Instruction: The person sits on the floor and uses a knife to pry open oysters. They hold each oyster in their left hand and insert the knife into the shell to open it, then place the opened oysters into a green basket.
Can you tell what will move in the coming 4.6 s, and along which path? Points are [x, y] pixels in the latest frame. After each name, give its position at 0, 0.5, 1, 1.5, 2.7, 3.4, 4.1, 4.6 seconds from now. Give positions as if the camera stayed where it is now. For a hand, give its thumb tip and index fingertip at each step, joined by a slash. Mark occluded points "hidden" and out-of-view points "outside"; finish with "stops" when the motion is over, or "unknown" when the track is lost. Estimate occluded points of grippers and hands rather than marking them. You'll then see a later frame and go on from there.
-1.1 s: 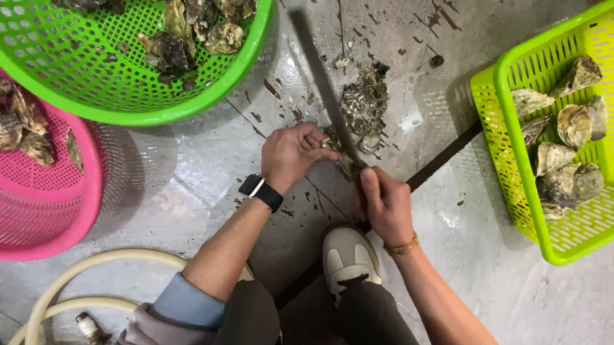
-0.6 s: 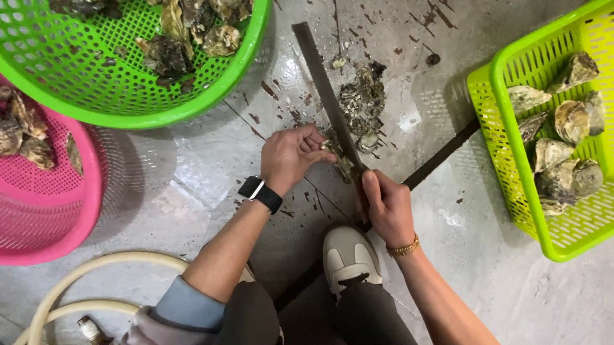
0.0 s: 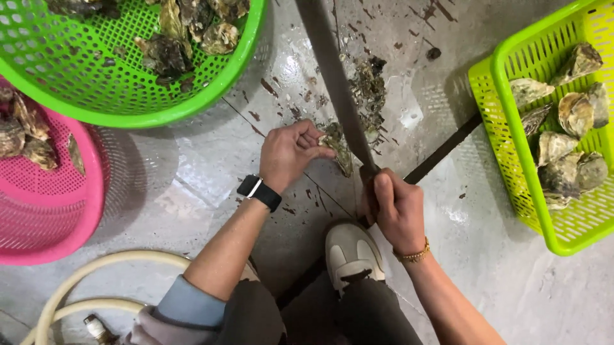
long dark-bladed knife: [345, 107] [337, 121] [332, 127] [341, 111] [357, 120] [336, 136] [343, 142] [348, 144]
small greenish-grey oyster: [337, 149] [336, 152] [337, 153] [338, 148] [331, 153] [296, 145] [300, 144] [304, 132]
left hand: [337, 153]/[319, 140] [336, 154]/[319, 141] [336, 153]/[317, 140] [337, 153]/[318, 141] [330, 156]/[314, 140] [292, 156]/[279, 126] [273, 145]/[274, 145] [303, 134]/[306, 103]
right hand: [385, 174]/[378, 204] [375, 189]/[369, 212] [366, 184]/[365, 206] [378, 166]/[372, 198] [387, 178]/[377, 213] [370, 189]/[363, 220] [377, 190]/[369, 221] [377, 190]/[368, 226]

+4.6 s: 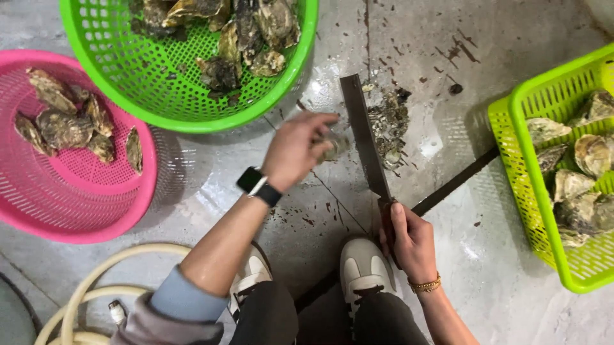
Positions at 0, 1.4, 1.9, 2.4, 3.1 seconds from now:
long dark-bladed knife: [371, 161] [363, 146] [360, 144] [367, 141] [362, 151]
small greenish-grey oyster: [332, 148] [339, 161] [334, 161] [329, 159] [323, 153]
left hand: [330, 149]/[336, 122] [340, 160]/[340, 151] [334, 162]/[335, 152] [337, 166]/[332, 148] [313, 157]/[317, 156]
right hand: [396, 205]/[385, 239] [393, 198]/[383, 225] [390, 195]/[381, 223] [396, 190]/[385, 225] [388, 192]/[386, 225]

